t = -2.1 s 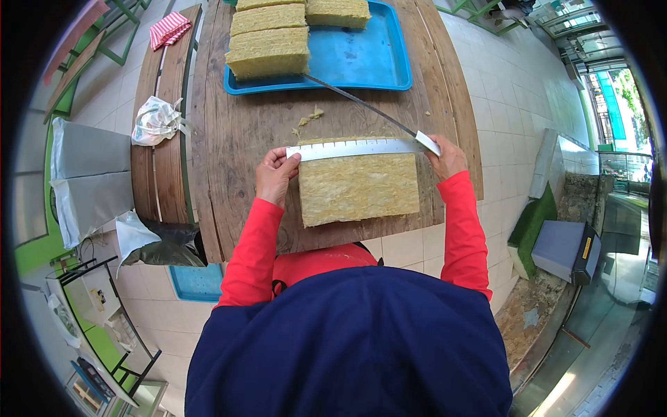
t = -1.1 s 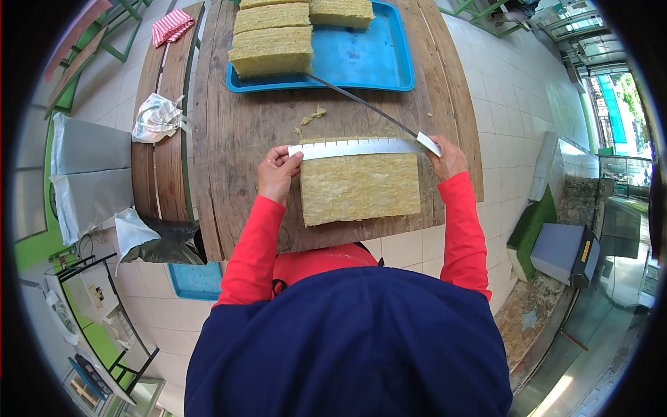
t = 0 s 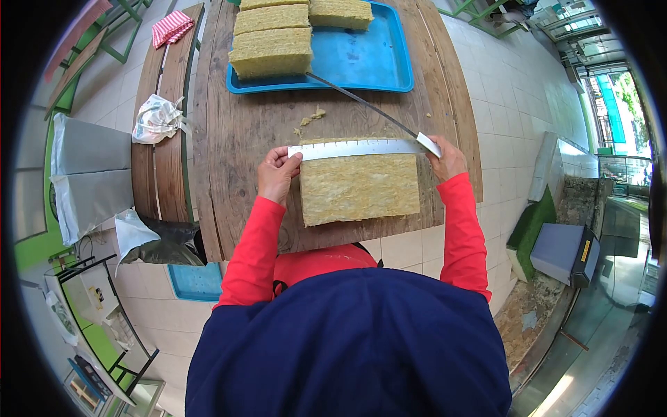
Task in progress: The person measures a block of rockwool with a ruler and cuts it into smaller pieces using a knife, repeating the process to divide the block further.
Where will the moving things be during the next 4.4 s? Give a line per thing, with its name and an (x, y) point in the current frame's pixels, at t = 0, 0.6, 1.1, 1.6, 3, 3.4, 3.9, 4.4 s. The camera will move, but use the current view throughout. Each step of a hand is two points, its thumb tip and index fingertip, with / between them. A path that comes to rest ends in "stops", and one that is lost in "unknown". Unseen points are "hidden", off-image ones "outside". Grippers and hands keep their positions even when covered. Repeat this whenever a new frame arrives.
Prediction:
long thin knife with white handle: (378, 111) hidden hidden (380, 111) (343, 181) (344, 191) (345, 194) (351, 193)

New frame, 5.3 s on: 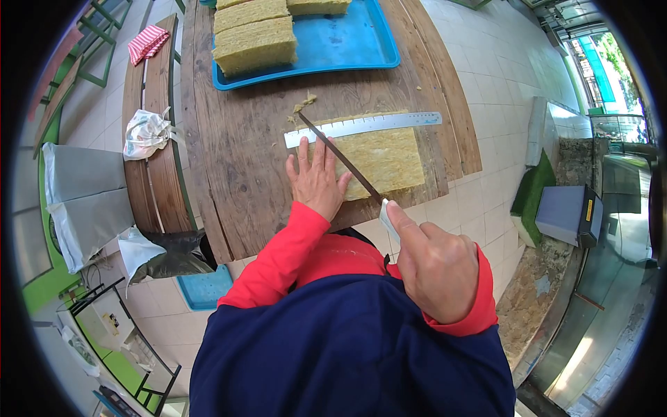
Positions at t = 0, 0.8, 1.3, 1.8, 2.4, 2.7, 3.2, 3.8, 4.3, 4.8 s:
steel ruler: (363, 125) (363, 125) (363, 125) (362, 125) (363, 125) (363, 124) (364, 124) (368, 125) (355, 118) (402, 140)
long thin knife with white handle: (352, 169) (351, 167) (350, 172) (346, 175) (346, 177) (346, 184) (341, 178) (372, 80) (349, 94) (455, 115)
right hand: (411, 245)/(395, 206) (408, 244)/(395, 204) (405, 247)/(391, 209) (397, 251)/(385, 211) (392, 258)/(382, 214) (388, 262)/(379, 219) (373, 243)/(363, 201) (446, 144)/(441, 126) (416, 124)/(415, 113) (413, 188)/(406, 188)

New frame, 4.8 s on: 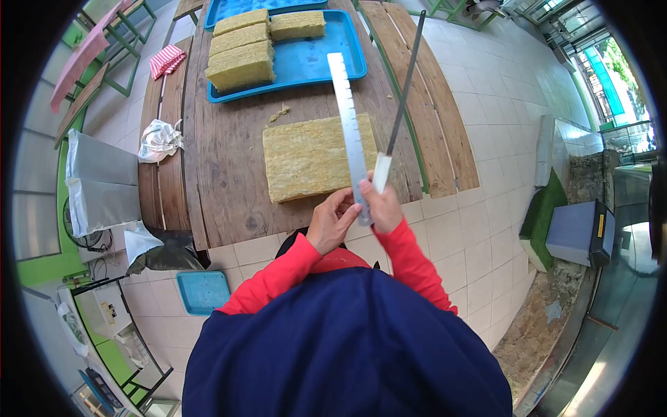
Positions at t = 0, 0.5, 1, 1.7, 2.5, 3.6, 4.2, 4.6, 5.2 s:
steel ruler: (350, 136) (331, 144) (316, 175) (317, 183) stops
long thin knife with white handle: (401, 106) (436, 172) (454, 143) (424, 113) (426, 114) (424, 106) (429, 111) (424, 141) (367, 162)
left hand: (359, 207)/(355, 191) (310, 201)/(316, 196) (245, 206)/(252, 207) (245, 192)/(249, 197) (247, 186)/(251, 193) (248, 184)/(249, 189) (323, 192)/(325, 177) (347, 189)/(356, 173) (341, 188)/(354, 173)
right hand: (362, 181)/(357, 182) (387, 195)/(383, 186) (414, 178)/(409, 174) (391, 168)/(390, 163) (386, 171)/(392, 160) (385, 170)/(391, 158) (390, 164)/(393, 158) (404, 205)/(402, 192) (377, 230)/(381, 216)

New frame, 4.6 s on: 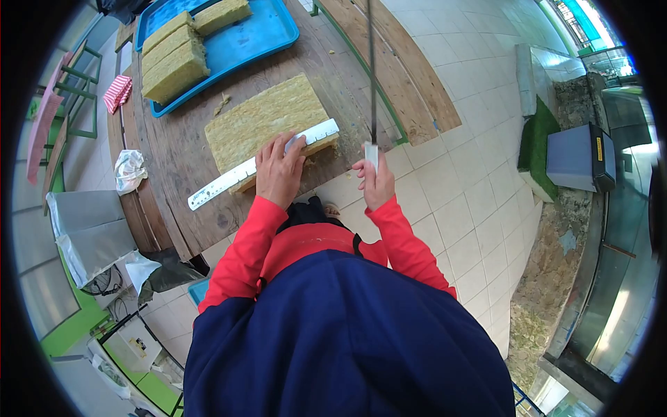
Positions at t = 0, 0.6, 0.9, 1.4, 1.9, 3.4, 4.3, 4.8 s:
long thin knife with white handle: (373, 85) (320, 125) (320, 125) (321, 122) (324, 101) (306, 129) (290, 108) (292, 137)
left hand: (300, 159)/(303, 140) (295, 159)/(303, 141) (294, 159)/(302, 141) (292, 161)/(302, 140) (290, 161)/(301, 142) (287, 173)/(294, 150) (290, 177)/(291, 150) (285, 183)/(282, 153)
right hand: (369, 160)/(365, 146) (349, 194)/(349, 178) (348, 192)/(350, 174) (345, 190)/(346, 172) (343, 181)/(345, 163) (331, 194)/(332, 174) (321, 180)/(320, 158) (323, 199)/(319, 179)

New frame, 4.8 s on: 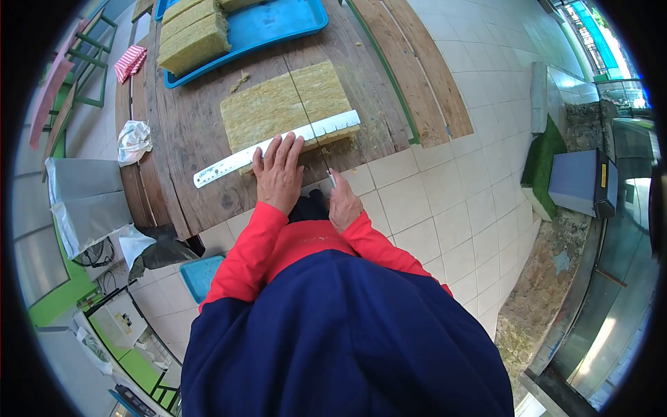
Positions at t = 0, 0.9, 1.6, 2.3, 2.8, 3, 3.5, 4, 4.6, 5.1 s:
long thin knife with white handle: (311, 123) (305, 125) (296, 113) (289, 128) (283, 113) (282, 128) (278, 133) (274, 119) (269, 138) (267, 133)
left hand: (298, 170)/(300, 138) (293, 172)/(290, 141) (292, 173)/(290, 142) (282, 175)/(277, 145) (280, 176)/(277, 146) (274, 178)/(271, 148) (273, 178)/(267, 149) (273, 179)/(268, 149) (264, 179)/(260, 153) (264, 180)/(260, 152)
right hand: (335, 190)/(333, 169) (330, 188)/(328, 166) (317, 180)/(315, 155) (315, 197)/(313, 173) (307, 182)/(306, 157) (310, 192)/(307, 166) (308, 200)/(304, 173) (295, 190)/(294, 158) (296, 200)/(294, 176) (293, 204)/(292, 172)

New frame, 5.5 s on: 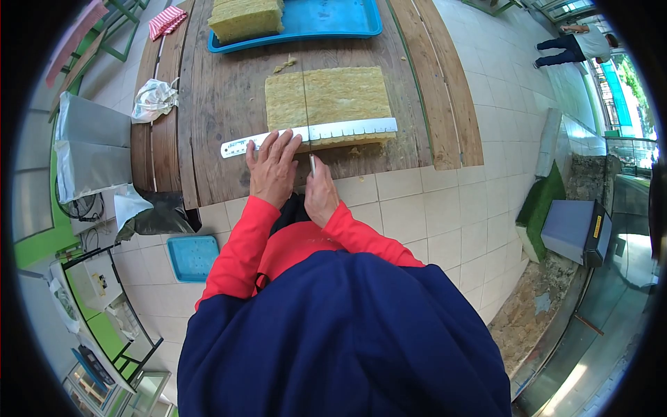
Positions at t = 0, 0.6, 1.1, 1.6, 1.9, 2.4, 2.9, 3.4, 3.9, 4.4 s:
long thin knife with white handle: (307, 114) (299, 88) (313, 105) (295, 124) (296, 124) (294, 106) (283, 127) stops
left hand: (292, 164)/(298, 137) (280, 140)/(279, 126) (275, 137)/(257, 143) stops
right hand: (310, 180)/(316, 153) (346, 153)/(344, 131) (335, 165)/(334, 146) (309, 190)/(308, 175) (308, 190)/(307, 174) (301, 173)/(303, 157) (296, 191)/(296, 173) (296, 192)/(296, 175) (293, 188)/(294, 173) (290, 192)/(293, 176)

